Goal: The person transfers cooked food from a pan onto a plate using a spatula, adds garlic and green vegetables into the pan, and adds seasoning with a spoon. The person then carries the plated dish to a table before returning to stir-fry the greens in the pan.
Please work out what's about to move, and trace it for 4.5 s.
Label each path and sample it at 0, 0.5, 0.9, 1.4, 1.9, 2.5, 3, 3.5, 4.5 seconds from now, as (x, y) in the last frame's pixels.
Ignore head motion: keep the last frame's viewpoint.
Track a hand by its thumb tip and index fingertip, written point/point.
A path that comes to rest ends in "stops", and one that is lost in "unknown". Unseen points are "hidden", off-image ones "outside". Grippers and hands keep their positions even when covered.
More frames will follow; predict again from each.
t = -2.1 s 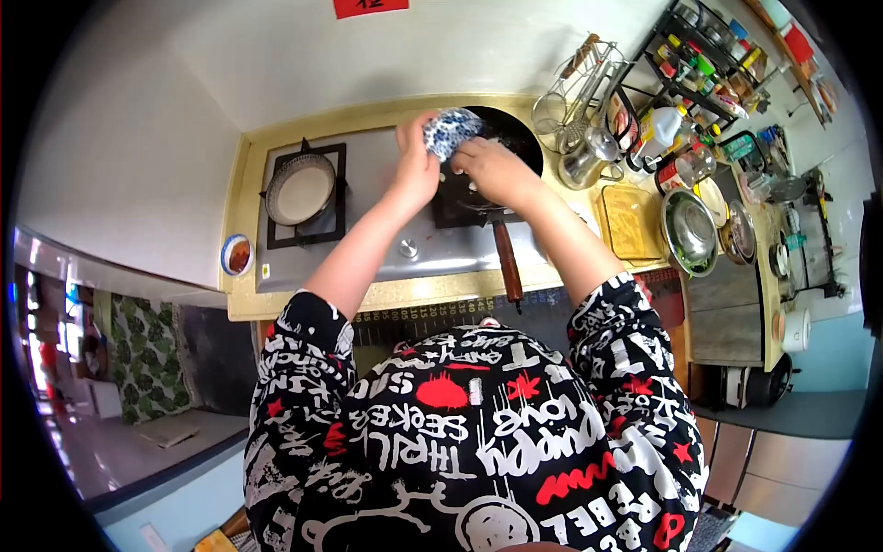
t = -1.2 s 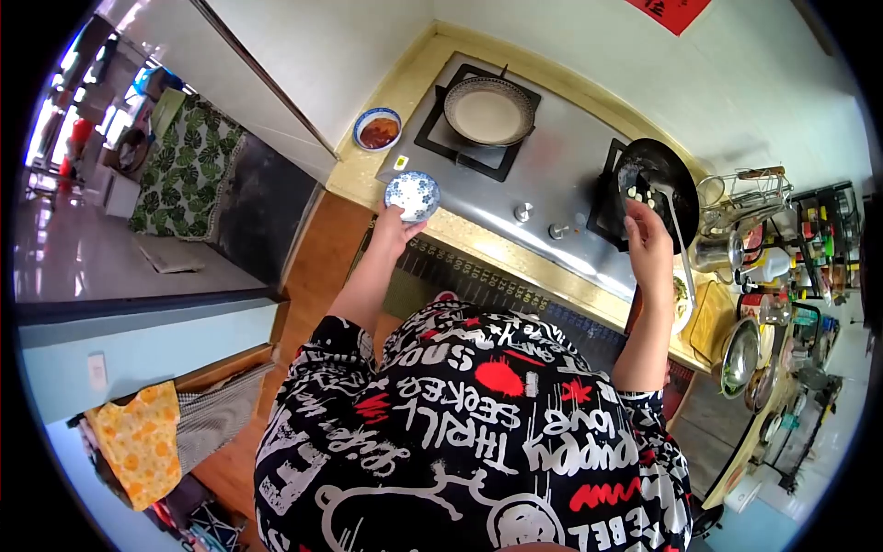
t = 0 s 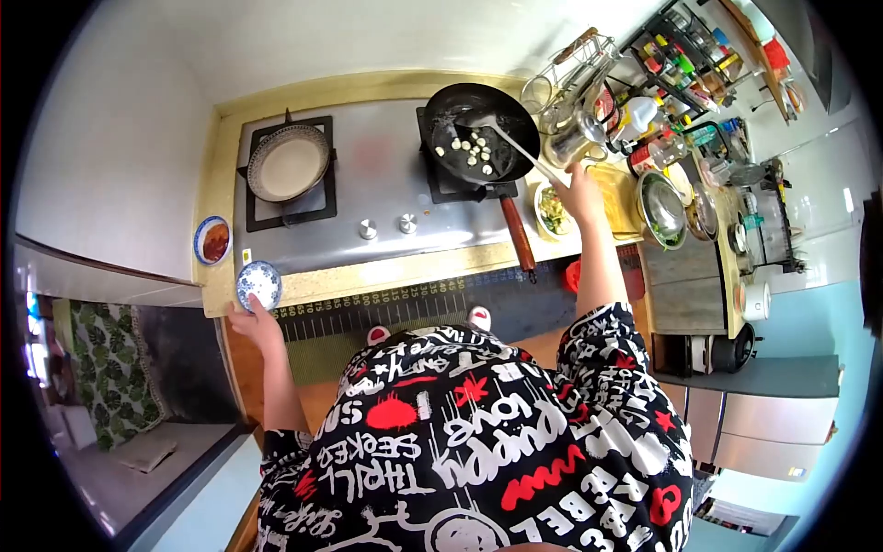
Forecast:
metal spatula: (519, 148) (529, 152) (566, 167) (517, 128) (575, 142) (522, 118) (568, 143) (541, 139) (555, 154)
left hand: (252, 295)/(228, 302) (471, 239)/(459, 235) (535, 225)/(530, 232) (535, 218)/(532, 227) (533, 214)/(532, 223) (536, 222)/(530, 229) (522, 233)/(517, 239) (515, 230)/(509, 236) (507, 234)/(497, 236)
right hand: (553, 181)/(571, 170) (576, 180)/(569, 174) (621, 177)/(612, 174) (563, 151)/(559, 146) (635, 147)/(628, 141) (568, 137)/(564, 132) (615, 149)/(611, 145) (585, 154)/(581, 152) (596, 166)/(593, 164)

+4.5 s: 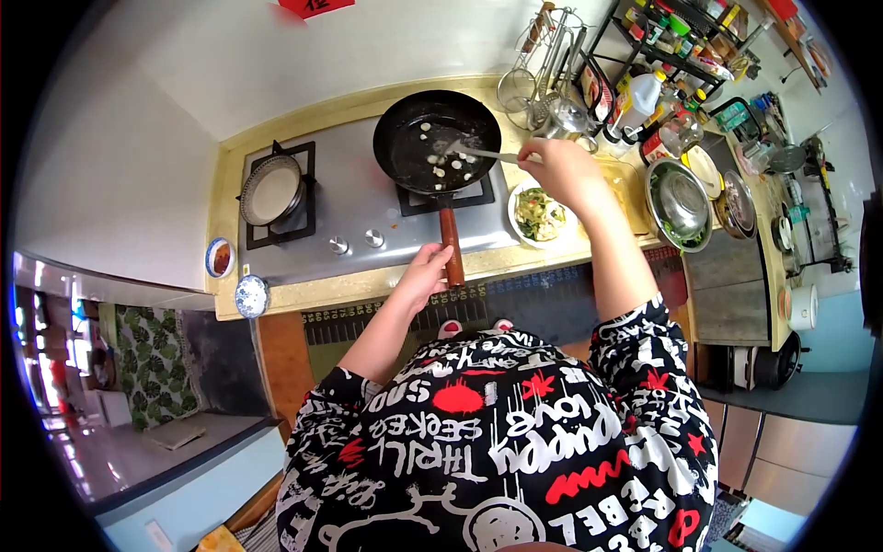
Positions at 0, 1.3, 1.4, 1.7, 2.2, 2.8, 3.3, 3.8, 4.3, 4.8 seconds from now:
perforated steel colander: (680, 201) (680, 201) (680, 201) (682, 205) (685, 197) (721, 204) (732, 166) (728, 167) (765, 213) (784, 203)
left hand: (449, 247)/(449, 248) (648, 296)/(645, 284) (661, 286)/(660, 278) (684, 224)/(676, 208) (694, 179)/(671, 170) (694, 178)/(684, 178) (704, 191)/(697, 194) (702, 216)/(695, 211) (764, 219)/(753, 206) (784, 218)/(778, 206)
right hand: (525, 162)/(527, 160) (724, 282)/(724, 263) (726, 263)/(727, 250) (711, 210)/(709, 206) (718, 199)/(713, 192) (749, 237)/(741, 214) (749, 202)/(747, 198) (740, 200)/(739, 196) (767, 242)/(767, 236) (785, 222)/(785, 218)

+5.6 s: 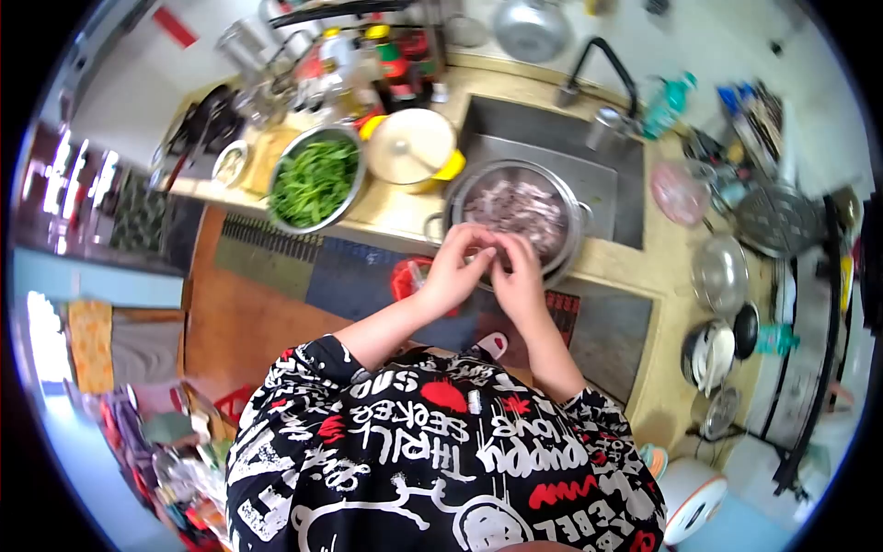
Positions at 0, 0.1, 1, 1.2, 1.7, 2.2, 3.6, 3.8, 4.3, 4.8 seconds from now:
square amber glass dish: (269, 161) (269, 161) (269, 161) (269, 161) (269, 161) (269, 161) (261, 169) (261, 169) (199, 182) (139, 164)
left hand: (488, 253)/(490, 240) (415, 243)/(413, 231) (240, 231)/(242, 227) (234, 225)/(238, 223) (254, 198)/(265, 207) (255, 200)/(272, 201) (248, 190)/(251, 191) (246, 192)/(255, 193) (188, 210)/(197, 206) (138, 190)/(142, 185)
right hand: (495, 255)/(498, 236) (424, 260)/(422, 233) (274, 185)/(270, 166) (272, 175)/(269, 157) (284, 166)/(287, 147) (285, 170)/(296, 156) (270, 170)/(270, 164) (267, 170)/(267, 163) (243, 153)/(246, 146) (187, 157)/(196, 146)

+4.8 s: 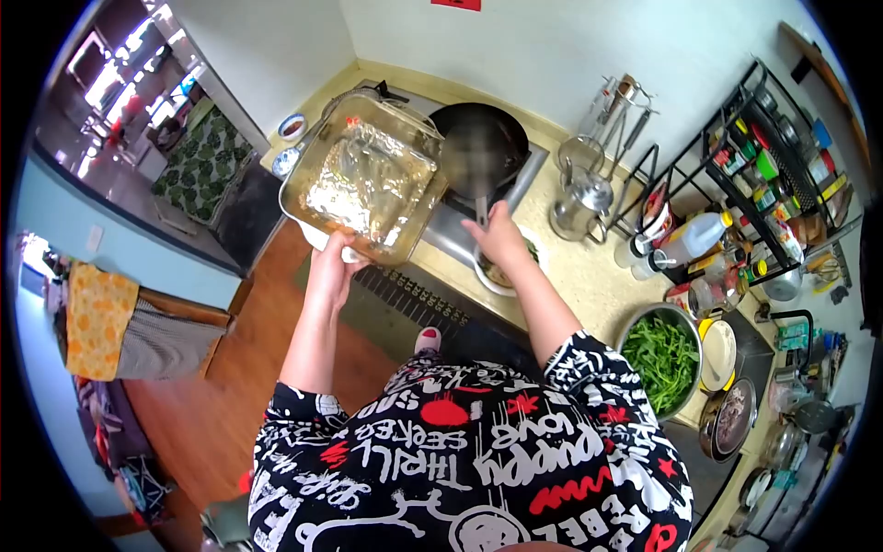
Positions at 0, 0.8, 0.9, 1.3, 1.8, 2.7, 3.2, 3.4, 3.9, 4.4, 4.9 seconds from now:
metal spatula: (480, 193) (523, 176) (522, 164) (474, 116) (482, 151) (500, 139) (512, 144) (512, 147) (497, 175) (494, 170) (492, 165)
square amber glass dish: (366, 177) (443, 89) (441, 88) (445, 98) (435, 91) (450, 88) (471, 79) (479, 82) (493, 84) stops
left hand: (348, 236)/(351, 222) (404, 102)/(406, 90) (402, 100)/(405, 90) (407, 113)/(412, 106) (398, 106)/(405, 103) (406, 86)/(403, 64) (419, 74)/(427, 45) (427, 74)/(439, 45) (444, 67)/(455, 43) stops
right hand: (473, 225)/(496, 215) (536, 216)/(542, 207) (541, 222)/(547, 212) (492, 169)/(495, 153) (518, 206)/(514, 183) (515, 181)/(520, 173) (525, 196)/(531, 189) (526, 204)/(530, 196) (521, 236)/(519, 231) (513, 225)/(513, 219) (508, 218)/(509, 212)

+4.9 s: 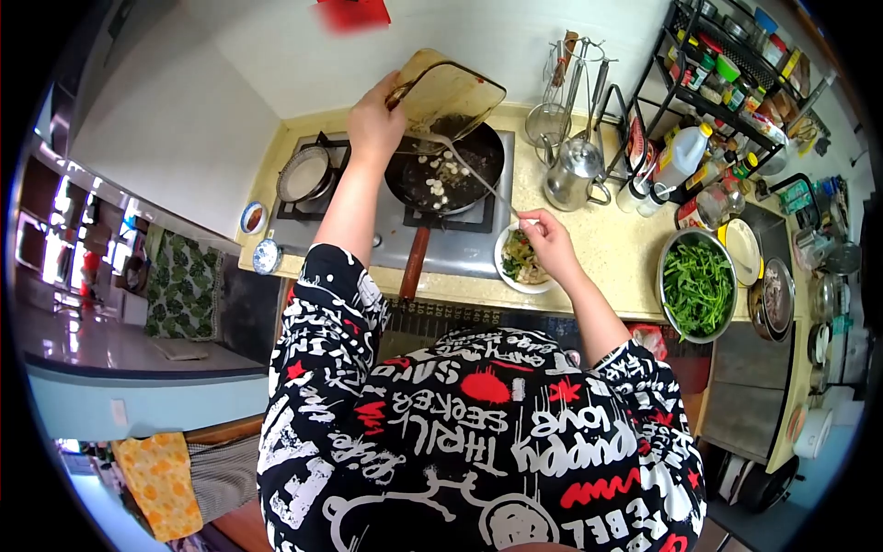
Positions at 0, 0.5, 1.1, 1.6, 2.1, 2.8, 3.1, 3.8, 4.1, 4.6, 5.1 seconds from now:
metal spatula: (476, 175) (490, 210) (477, 166) (496, 214) (516, 190) (474, 182) stops
large steel basin: (695, 284) (695, 284) (695, 284) (695, 284) (695, 284) (695, 284) (697, 286) (687, 281) (678, 278) (693, 277) (670, 241)
bunch of leafy greens: (695, 287) (695, 287) (695, 287) (695, 287) (695, 287) (695, 287) (687, 287) (680, 283) (672, 280) (688, 281) (668, 246)
square amber glass dish: (444, 97) (431, 100) (431, 101) (428, 96) (410, 114) (538, 244) (600, 313) (595, 295) (598, 276) (607, 267) (600, 274)
left hand: (393, 99)/(394, 72) (379, 91)/(378, 69) (380, 99)/(379, 72) (375, 94)/(375, 67) (350, 112)/(342, 88) (507, 293)/(485, 258) (572, 341)/(551, 311) (583, 328)/(571, 316) (594, 309)/(567, 298) (609, 296)/(588, 291) (520, 213)/(527, 221)
right hand: (522, 225)/(520, 219) (535, 255)/(535, 246) (513, 220)/(509, 215) (534, 261)/(533, 257) (545, 234)/(545, 232) (706, 273)/(696, 266) (738, 315)/(734, 309) (734, 312)/(745, 298) (723, 308)/(728, 303) (742, 306)/(741, 297) (737, 272)/(735, 259)

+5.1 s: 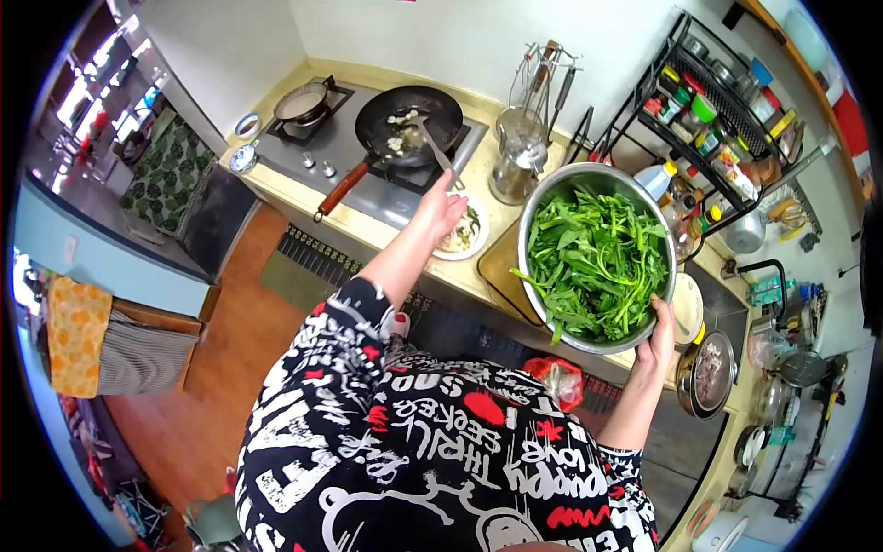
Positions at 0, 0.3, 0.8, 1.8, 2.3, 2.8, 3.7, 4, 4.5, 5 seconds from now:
metal spatula: (435, 148) (405, 146) (345, 149) (380, 138) (384, 140) (397, 137) (401, 134) (402, 132) (407, 139) (400, 134)
large steel basin: (596, 258) (534, 176) (435, 61) (394, 46) (458, 28) (607, 272) (612, 323) (617, 315) stops
bunch of leafy greens: (595, 265) (538, 188) (420, 91) (399, 120) stops
single green leaf: hidden hidden hidden hidden hidden (619, 318) (606, 363) (609, 353) (545, 246) (447, 117)
left hand: (446, 173)/(454, 187) (406, 165)/(413, 171) (315, 173)/(322, 184) (342, 170)/(347, 183) (354, 167)/(359, 176) (369, 166)/(373, 169) (384, 163)/(386, 168) (381, 166)/(383, 169) (379, 174)/(383, 167) (337, 164)/(345, 157)
right hand: (654, 298)/(656, 285) (607, 193)/(607, 179) (440, 71)/(444, 68) (416, 42)/(413, 39) (510, 52)/(512, 50) (645, 321)/(651, 311) (638, 363)/(635, 359) (628, 350)/(642, 344) (626, 338)/(628, 336) (454, 121)/(456, 111)

